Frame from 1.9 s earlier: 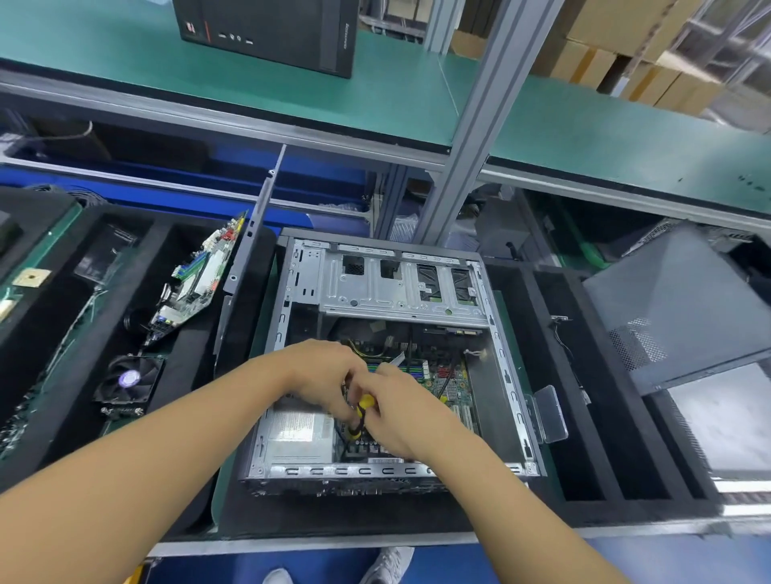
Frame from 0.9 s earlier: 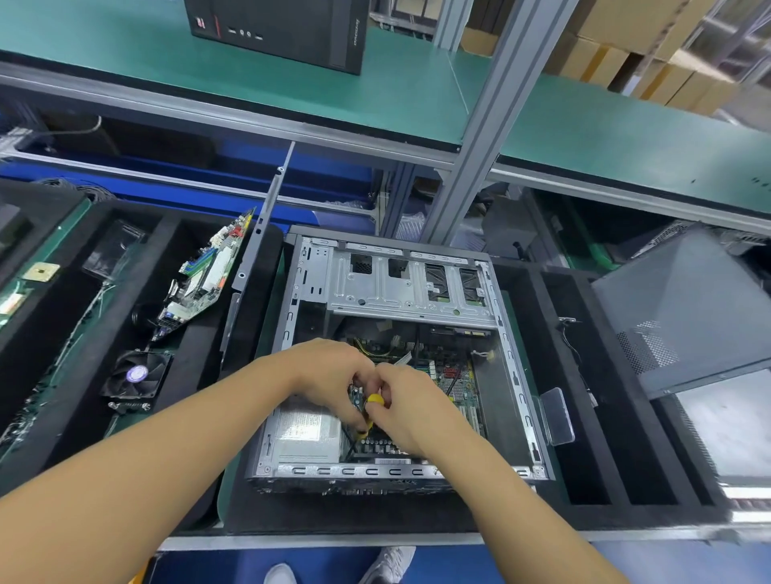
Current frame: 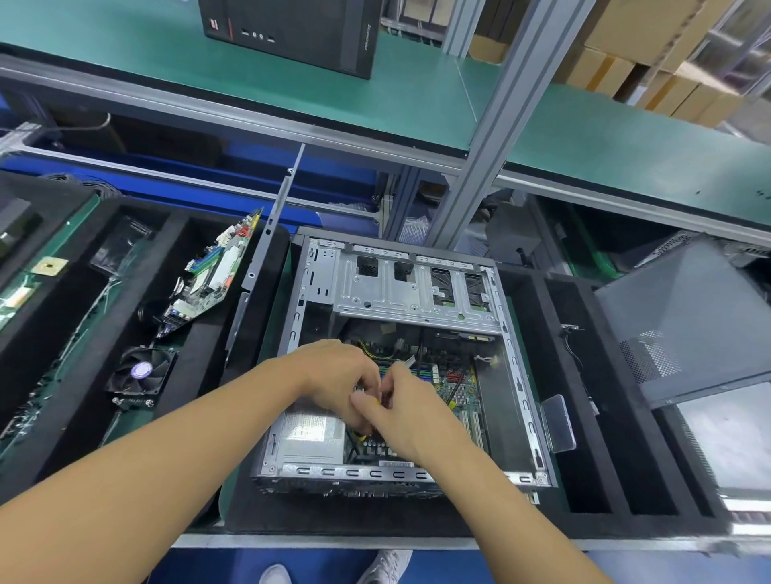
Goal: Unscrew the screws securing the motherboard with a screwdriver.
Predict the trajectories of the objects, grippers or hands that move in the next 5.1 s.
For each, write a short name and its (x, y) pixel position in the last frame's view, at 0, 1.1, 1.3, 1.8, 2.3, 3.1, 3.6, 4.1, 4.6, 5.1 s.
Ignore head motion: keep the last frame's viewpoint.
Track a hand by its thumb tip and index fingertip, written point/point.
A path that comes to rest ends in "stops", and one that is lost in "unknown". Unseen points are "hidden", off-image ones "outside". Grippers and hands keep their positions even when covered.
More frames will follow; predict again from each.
yellow and black screwdriver: hidden (376, 404) (378, 408) (372, 407) (397, 397) (434, 384) (436, 404) (445, 404) (484, 395) (679, 393)
left hand: (369, 427)/(364, 404) (372, 433)/(372, 403) (367, 421)/(361, 401) (369, 438)/(366, 403) (367, 429)/(354, 402) (356, 437)/(362, 426) (361, 433)/(357, 436) (364, 437)/(355, 435) (428, 415)/(433, 423) (565, 392)/(566, 400)
right hand: (354, 398)/(381, 396) (363, 398)/(378, 394) (377, 414)/(366, 402) (370, 407)/(363, 400) (356, 395)/(382, 401) (434, 372)/(434, 367) (435, 392)/(438, 389) (445, 389)/(447, 389) (487, 373)/(486, 370) (692, 391)/(694, 387)

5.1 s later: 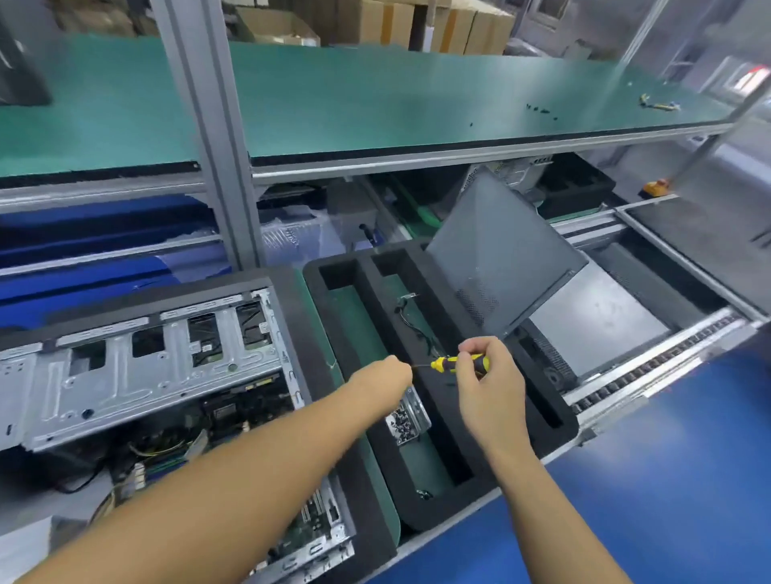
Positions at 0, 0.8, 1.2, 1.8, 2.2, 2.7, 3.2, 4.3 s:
yellow and black screwdriver: (451, 364) (423, 342) (305, 336) (309, 380) (300, 386) (279, 376) (276, 378) (232, 353)
left hand: (385, 387)/(393, 392) (395, 420)/(392, 415) (311, 429)/(326, 422) (248, 456)/(239, 429) (256, 515)/(249, 423) (214, 520)/(229, 458) (217, 524)/(231, 460) (172, 473)/(165, 454)
right hand: (463, 355)/(458, 354) (432, 329)/(438, 321) (326, 310)/(326, 304) (336, 369)/(336, 368) (325, 374)/(320, 377) (305, 364)/(299, 363) (301, 366)/(297, 363) (258, 324)/(251, 322)

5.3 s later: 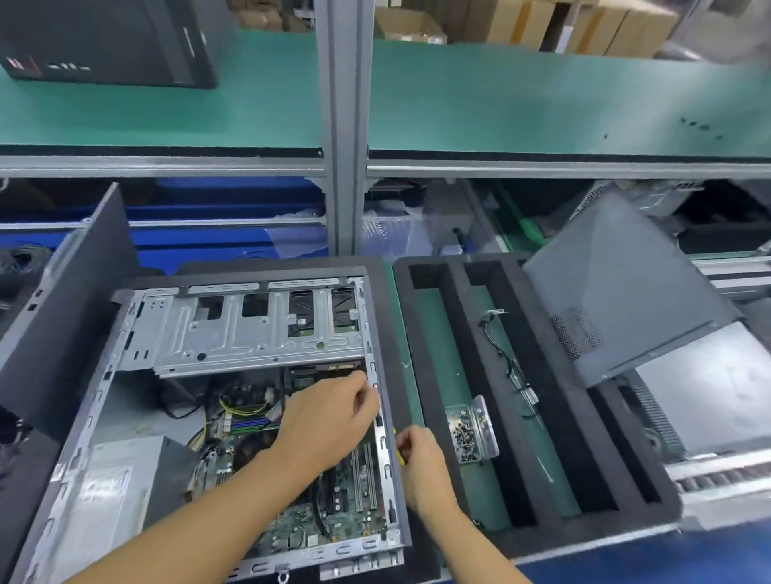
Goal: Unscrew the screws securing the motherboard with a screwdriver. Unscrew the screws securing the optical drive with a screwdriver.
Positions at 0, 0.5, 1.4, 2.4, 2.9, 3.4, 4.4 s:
long orange-handled screwdriver: hidden hidden hidden outside hidden hidden (6, 224)
left hand: (371, 387)/(357, 405) (274, 371)/(277, 384) outside outside outside outside (187, 323)/(193, 317)
right hand: (399, 452)/(396, 451) (332, 351)/(328, 376) outside outside outside outside (45, 177)/(96, 185)

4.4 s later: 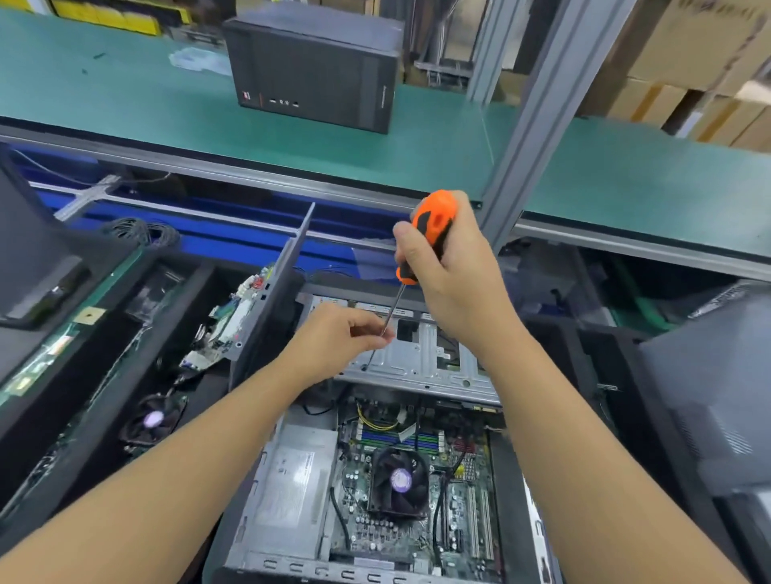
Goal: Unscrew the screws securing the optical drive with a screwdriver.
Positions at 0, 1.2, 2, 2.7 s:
long orange-handled screwdriver: (412, 263) (372, 304) (375, 311) (375, 312)
left hand: (385, 340)/(394, 337) (357, 446)/(334, 455) (329, 412)/(344, 387) (329, 409)/(352, 387)
right hand: (399, 223)/(415, 231) (357, 289)/(378, 285) (360, 287)/(382, 288) (363, 286)/(384, 289)

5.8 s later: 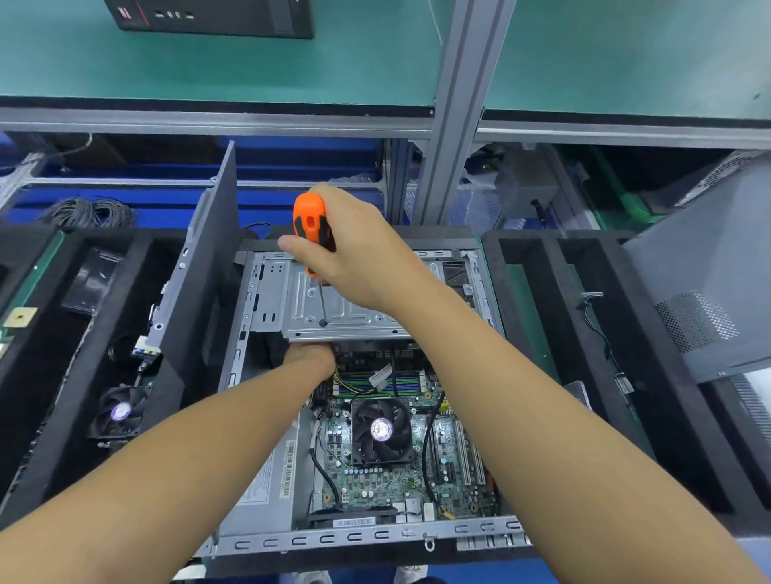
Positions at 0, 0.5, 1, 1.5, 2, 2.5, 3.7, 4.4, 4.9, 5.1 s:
long orange-handled screwdriver: (314, 256) (314, 257) (313, 259) (306, 260) (301, 254) (303, 239) (296, 249) stops
right hand: (282, 236)/(311, 228) (280, 240)/(308, 233) (279, 245)/(299, 227) (282, 232)/(286, 224) (277, 222)/(274, 210) (278, 215)/(270, 201) (283, 217)/(283, 201) (284, 237)/(263, 230) (283, 228)/(270, 215) (285, 247)/(257, 213)

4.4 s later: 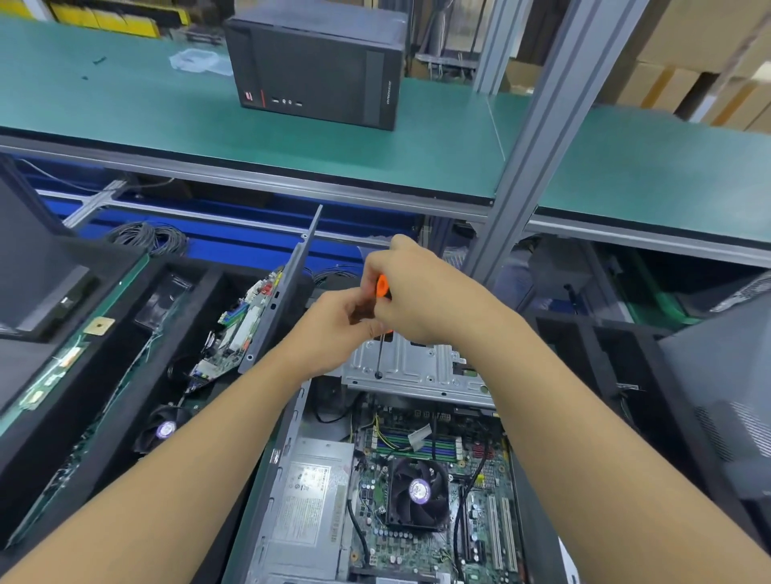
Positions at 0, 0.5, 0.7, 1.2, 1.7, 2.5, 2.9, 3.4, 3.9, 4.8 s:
long orange-handled screwdriver: (383, 308) (387, 307) (385, 308) (382, 306) (380, 308) (390, 311) (387, 309) (382, 301) (387, 302) (400, 324)
left hand: (389, 321)/(394, 315) (390, 322)/(400, 298) (391, 321)/(396, 305) (388, 327)/(396, 313) (392, 323)/(398, 318) (416, 323)/(391, 309) (413, 325)/(403, 311) (411, 328)/(394, 306) (405, 328)/(392, 308) (356, 406)/(342, 426)
right hand: (381, 299)/(364, 291) (382, 292)/(371, 279) (380, 308)/(360, 276) (370, 300)/(379, 279) (376, 288)/(373, 282) (366, 264)/(410, 263) (365, 282)/(392, 270) (363, 289)/(386, 270) (369, 287)/(385, 270) (391, 279)/(403, 266)

